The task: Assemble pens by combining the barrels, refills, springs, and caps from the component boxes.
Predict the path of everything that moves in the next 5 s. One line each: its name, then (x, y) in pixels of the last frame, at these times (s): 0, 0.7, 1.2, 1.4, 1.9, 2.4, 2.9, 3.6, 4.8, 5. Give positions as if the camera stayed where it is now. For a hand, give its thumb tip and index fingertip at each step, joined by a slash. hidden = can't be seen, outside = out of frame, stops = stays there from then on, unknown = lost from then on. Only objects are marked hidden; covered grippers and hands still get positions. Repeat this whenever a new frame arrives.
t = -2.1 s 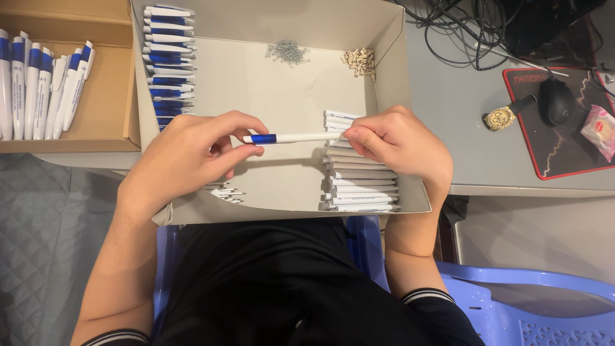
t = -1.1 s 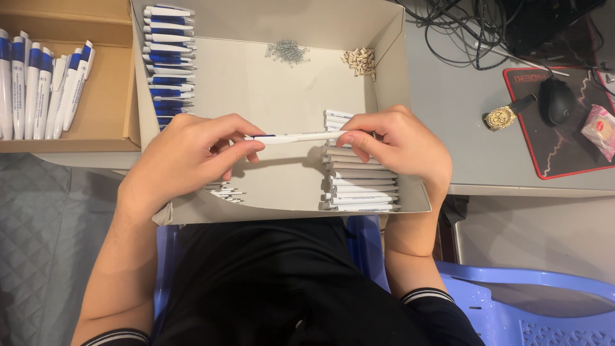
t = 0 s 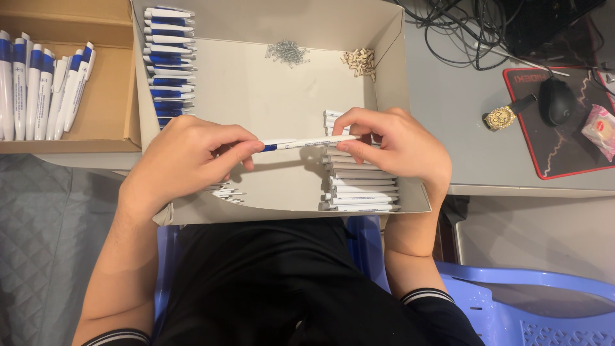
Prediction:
left hand: (254, 145)/(254, 162) (257, 151)/(263, 140) (257, 147)/(258, 154) (255, 145)/(263, 154) (252, 142)/(270, 132) (261, 156)/(271, 135) (257, 149)/(263, 151) (256, 144)/(250, 170) (258, 152)/(262, 147) (257, 148)/(262, 150)
right hand: (342, 143)/(338, 137) (347, 132)/(345, 150) (341, 140)/(342, 145) (341, 140)/(341, 143) (341, 144)/(342, 140) (343, 140)/(341, 143) (347, 135)/(343, 151) (341, 143)/(345, 140) (343, 137)/(343, 148) (341, 140)/(343, 141)

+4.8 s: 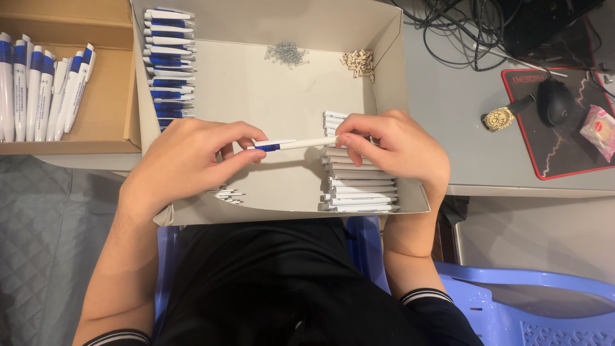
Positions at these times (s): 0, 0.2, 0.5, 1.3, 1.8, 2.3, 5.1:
blue pen cap with white clip: (265, 146) (265, 145) (267, 147) (263, 140) (261, 140) (256, 127) hidden
left hand: (258, 152)/(262, 148) (257, 148)/(261, 151) (253, 144)/(256, 162) (264, 163)/(268, 138) (254, 146)/(264, 144) (247, 130)/(257, 131) unknown

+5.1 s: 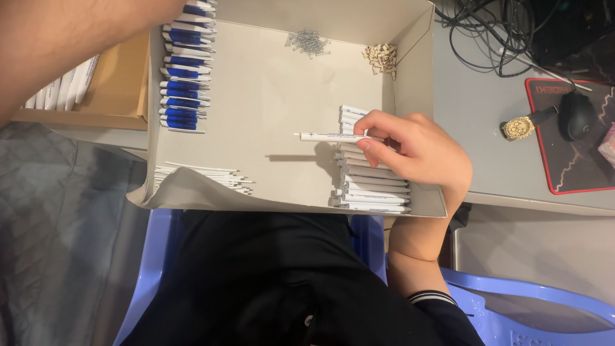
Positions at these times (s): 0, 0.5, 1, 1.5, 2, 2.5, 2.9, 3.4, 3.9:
white pen barrel: (338, 137) (340, 137) (347, 128) (365, 121) (353, 124) (352, 121) (367, 114) (383, 66) (346, 22)
thin white ink refill: hidden hidden hidden hidden hidden hidden (307, 116) (249, 136) (220, 161)
right hand: (368, 142)/(354, 141) (369, 142)/(355, 142) (373, 133)/(370, 134) (371, 125)/(376, 123) (321, 129)/(303, 86) (322, 123)/(309, 106) (343, 116)/(335, 117) (357, 67)/(358, 74) (331, 19)/(352, 32)

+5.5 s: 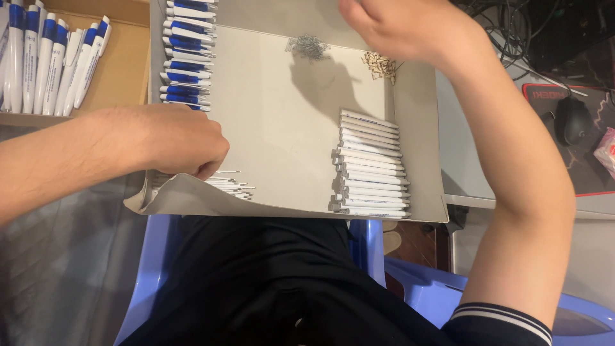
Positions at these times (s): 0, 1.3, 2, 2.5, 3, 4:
white pen with blue cap: (92, 62) (92, 62) (93, 56) (129, 50) (239, 32) (324, 141)
left hand: (153, 159)/(203, 152) (90, 18)/(77, 12) (105, 35)/(84, 25) unknown
right hand: (358, 10)/(378, 24) (365, 207)/(358, 199) (362, 203)/(363, 194) (371, 183)/(370, 189) (353, 144)/(357, 95) (372, 133)/(368, 155)

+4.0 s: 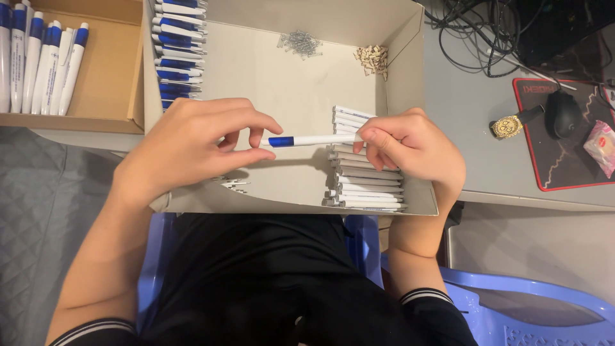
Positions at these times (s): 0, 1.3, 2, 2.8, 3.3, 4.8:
left hand: (272, 155)/(274, 136) (273, 147)/(280, 141) (277, 156)/(279, 142) (275, 149)/(283, 139) (275, 145)/(274, 149) (273, 137)/(252, 161)
right hand: (365, 131)/(362, 154) (364, 134)/(367, 157) (365, 129)/(372, 155) (363, 134)/(374, 158) (363, 134)/(373, 156) (362, 129)/(369, 151)

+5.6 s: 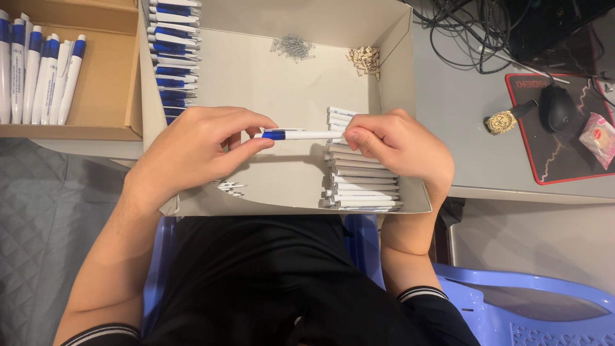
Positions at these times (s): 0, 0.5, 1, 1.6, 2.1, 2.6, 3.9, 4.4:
left hand: (267, 144)/(273, 132) (268, 141)/(271, 135) (267, 140)/(270, 145) (263, 137)/(254, 162) (271, 155)/(276, 130) (268, 145)/(274, 138) (259, 132)/(270, 143) (270, 155)/(275, 132)
right hand: (352, 130)/(361, 150) (346, 135)/(352, 144) (345, 137)/(343, 137) (343, 140)/(343, 137) (349, 127)/(353, 148) (348, 131)/(349, 146) (344, 140)/(347, 136) (351, 127)/(355, 153)

